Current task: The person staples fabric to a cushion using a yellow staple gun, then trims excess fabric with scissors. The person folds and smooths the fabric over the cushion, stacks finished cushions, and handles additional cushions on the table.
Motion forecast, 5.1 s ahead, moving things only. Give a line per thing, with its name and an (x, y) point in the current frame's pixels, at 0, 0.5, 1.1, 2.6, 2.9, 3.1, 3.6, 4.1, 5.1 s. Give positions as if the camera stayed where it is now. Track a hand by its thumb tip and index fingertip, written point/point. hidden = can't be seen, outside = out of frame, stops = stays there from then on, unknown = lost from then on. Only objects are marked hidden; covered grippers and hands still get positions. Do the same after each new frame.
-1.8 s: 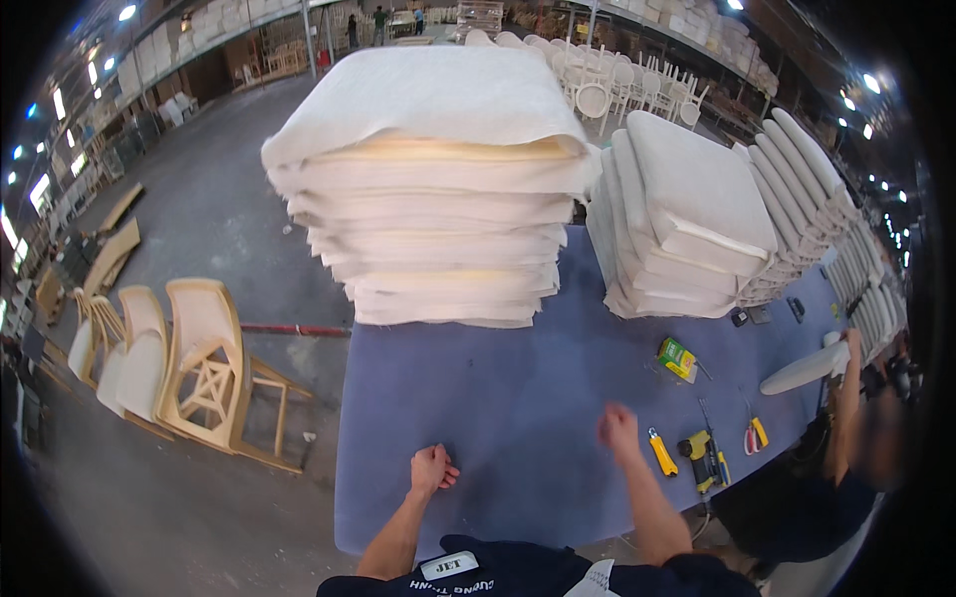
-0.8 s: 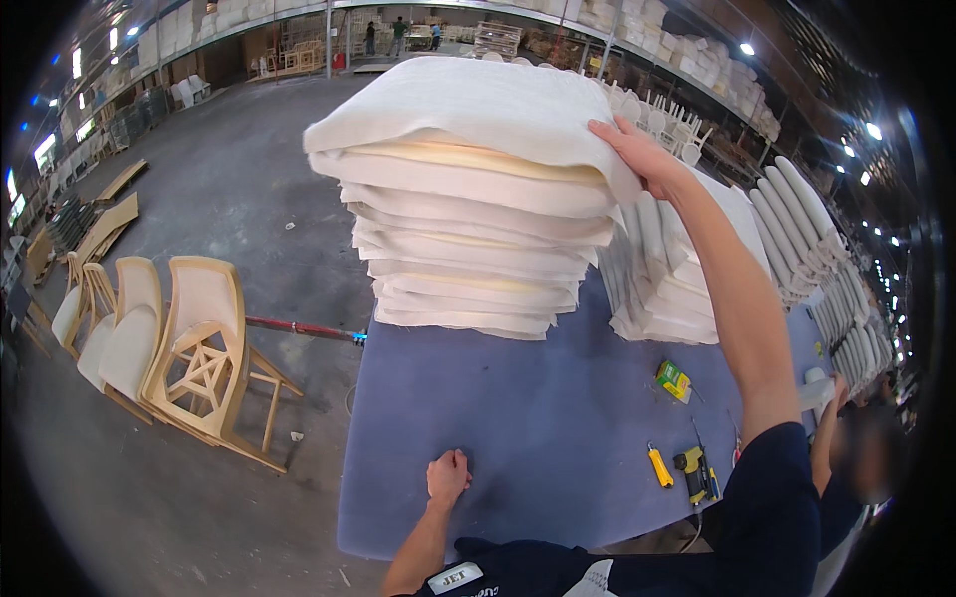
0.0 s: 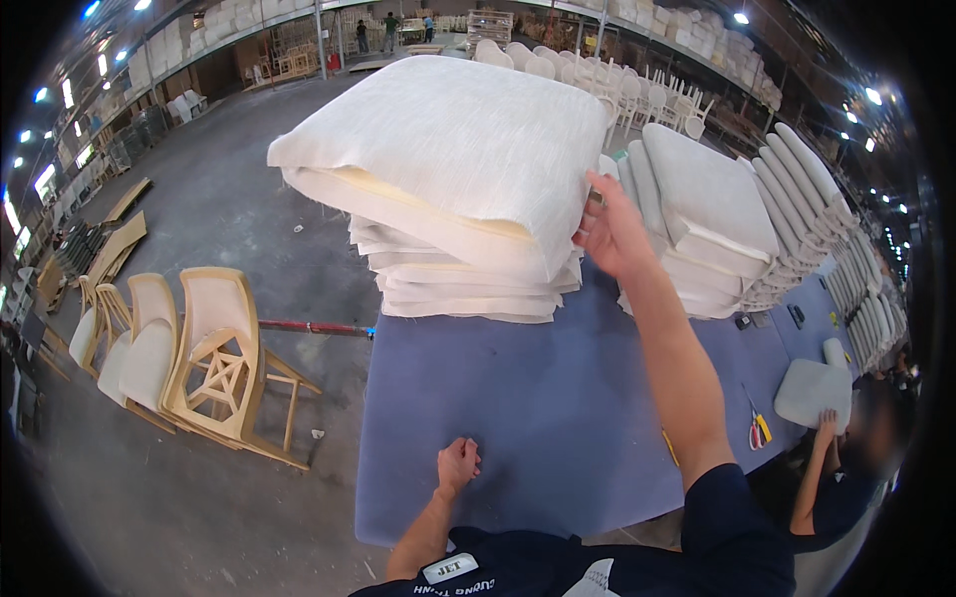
light grey fabric-covered seat cushion: (456, 149) (453, 158) (531, 361) (553, 404) (549, 410) (535, 431) (528, 451) (524, 418) (534, 414)
left hand: (471, 441)/(476, 451) (474, 442)/(477, 454) (339, 373)/(350, 364) (463, 379)/(479, 373) (456, 388)/(471, 381) (426, 434)/(448, 410) (423, 467)/(445, 430) (417, 431)/(422, 388) (508, 428)/(490, 384)
right hand: (585, 174)/(597, 178) (574, 152)/(575, 154) (618, 385)/(633, 354) (735, 352)/(728, 324) (632, 379)/(644, 350) (585, 411)/(598, 390) (599, 441)/(599, 402) (519, 425)/(527, 372) (529, 405)/(535, 379)

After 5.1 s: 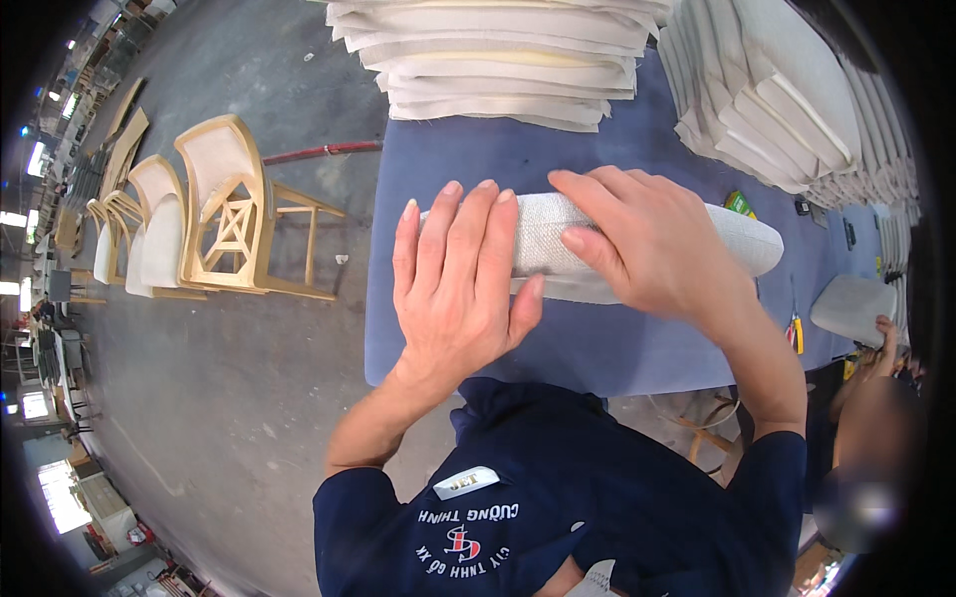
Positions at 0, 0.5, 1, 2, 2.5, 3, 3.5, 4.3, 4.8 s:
light grey fabric-covered seat cushion: (568, 242) (562, 198) (574, 199) (615, 252) (603, 299) (608, 304) (638, 306) (662, 268) (630, 323)
left hand: (526, 267)/(503, 198) (504, 144)/(491, 144) (508, 139)/(486, 163) (598, 275)/(558, 205) (605, 338)/(551, 282) (658, 370)/(614, 311) (667, 338)/(613, 293) (711, 266)/(718, 230) (624, 346)/(560, 262)
right hand: (560, 236)/(572, 198) (528, 149)/(565, 150) (556, 133)/(576, 150) (628, 199)/(619, 207) (629, 309)/(631, 281) (649, 297)/(608, 275) (700, 295)/(656, 262) (717, 246)/(728, 250) (700, 288)/(636, 261)

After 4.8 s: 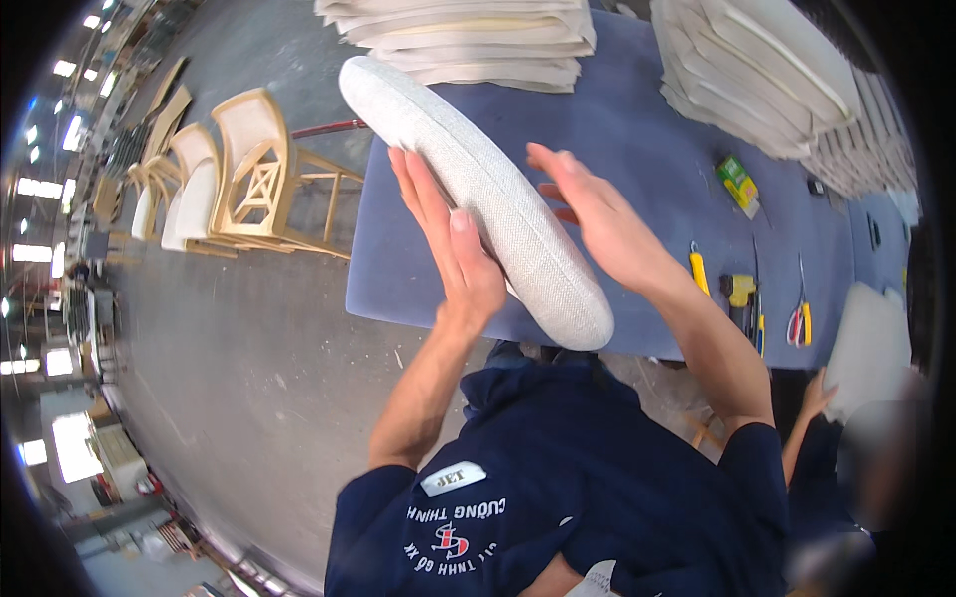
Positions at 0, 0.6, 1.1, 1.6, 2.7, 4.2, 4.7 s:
light grey fabric-covered seat cushion: (485, 201) (477, 256) (472, 254) (469, 266) (443, 280) (447, 275) (449, 251)
left hand: (462, 212)/(413, 150) (462, 298)/(397, 223) (483, 355)/(417, 258) (474, 438)/(474, 368) (457, 433)/(461, 395) (468, 427)/(473, 389) (439, 381)/(409, 298)
right hand: (545, 159)/(517, 161) (493, 185)/(451, 153) (515, 250)/(467, 165) (542, 315)/(449, 225) (535, 229)/(543, 207) (495, 286)/(484, 249) (534, 255)/(526, 242)

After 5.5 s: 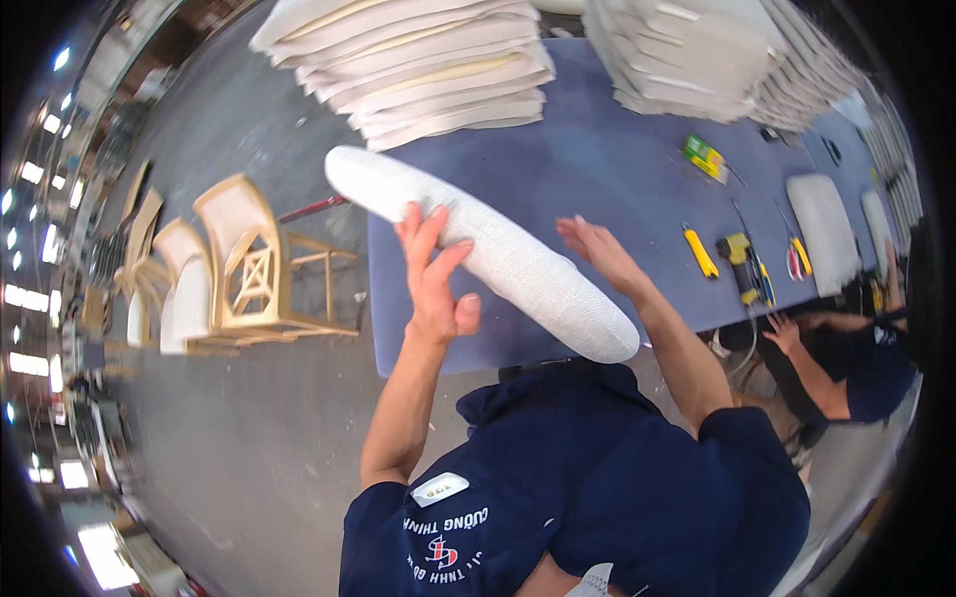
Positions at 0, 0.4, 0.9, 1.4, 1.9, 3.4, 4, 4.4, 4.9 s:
light grey fabric-covered seat cushion: (490, 251) (527, 245) (528, 233) (528, 229) (497, 225) (671, 208) (643, 189) (627, 196) (667, 236)
left hand: (473, 294)/(463, 240) (467, 242)/(462, 188) (500, 194)/(493, 173) (501, 184)/(501, 163) (342, 150)/(367, 138) (662, 194)/(627, 153) (654, 177)/(634, 173) (648, 215)/(645, 179) (652, 243)/(620, 215)
right hand: (579, 218)/(559, 224) (498, 314)/(476, 239) (689, 275)/(720, 258) (683, 255)/(711, 252) (641, 292)/(606, 274) (774, 254)/(783, 225) (711, 210)/(716, 184) (660, 226)/(677, 208) (631, 179)/(620, 201)

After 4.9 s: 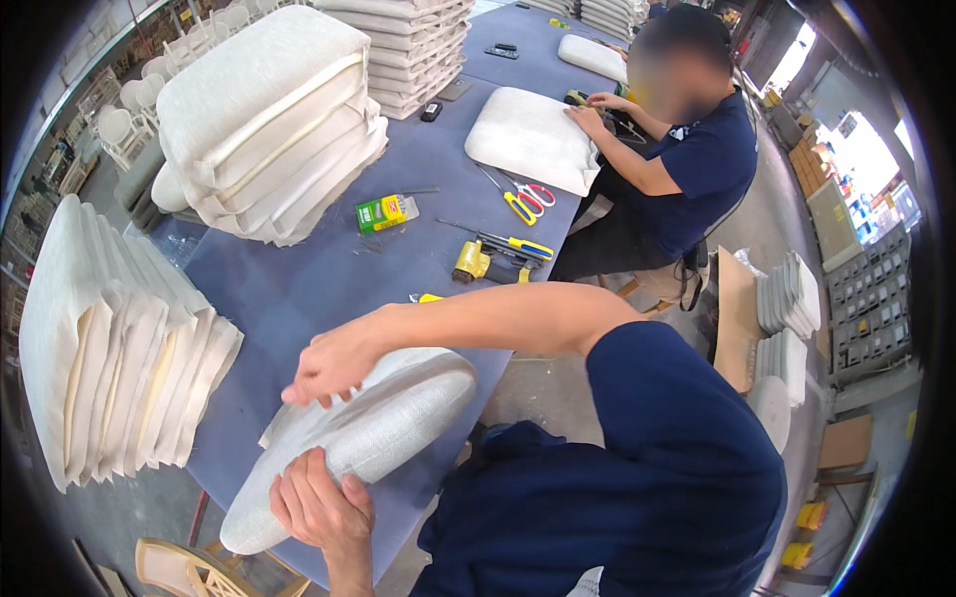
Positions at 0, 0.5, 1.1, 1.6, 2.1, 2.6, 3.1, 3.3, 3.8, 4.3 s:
light grey fabric-covered seat cushion: (358, 430) (366, 455) (354, 467) (350, 464) (356, 432) (310, 404) (321, 428) (322, 422) (333, 433) (359, 448)
left hand: (344, 472)/(314, 453) (370, 495)/(357, 478) (375, 504)/(364, 479) (367, 503)/(350, 480) (330, 481)/(313, 461) (284, 413)/(268, 390) (389, 428)/(354, 407) (391, 421)/(358, 406) (408, 444)/(387, 433) (413, 457)/(398, 444)
right hand: (297, 404)/(319, 404) (343, 371)/(338, 359) (311, 396)/(321, 390) (310, 390)/(320, 382) (314, 372)/(315, 363) (397, 341)/(358, 317) (429, 351)/(389, 348) (460, 350)/(388, 332) (348, 347)/(337, 336) (336, 362)/(340, 360)

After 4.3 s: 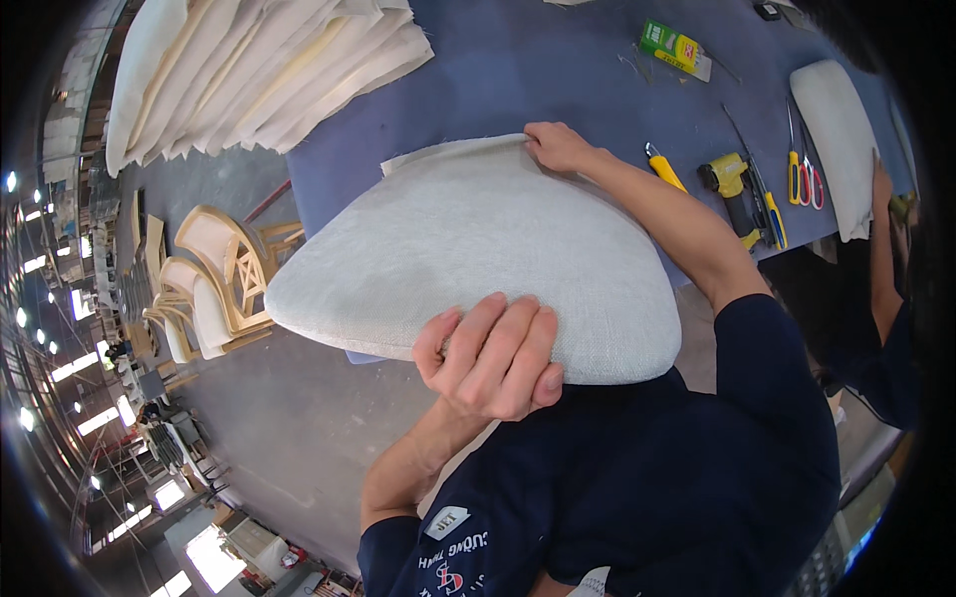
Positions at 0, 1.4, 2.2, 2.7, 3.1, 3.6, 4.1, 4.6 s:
light grey fabric-covered seat cushion: (485, 254) (430, 235) (392, 258) (360, 224) (345, 251) (442, 261) (427, 257) (433, 260)
left hand: (551, 360)/(541, 314) (593, 271)/(575, 222) (325, 273)/(313, 225) (322, 208)/(313, 175) (333, 276)/(335, 251) (342, 336)/(358, 308) (331, 333)/(354, 307) (304, 318)/(318, 288)
right hand: (523, 142)/(526, 142) (617, 274)/(609, 195) (590, 247)/(611, 177) (335, 199)/(386, 185) (404, 127)/(444, 119) (466, 158)/(473, 150) (434, 159)/(462, 155) (437, 155)/(462, 149)

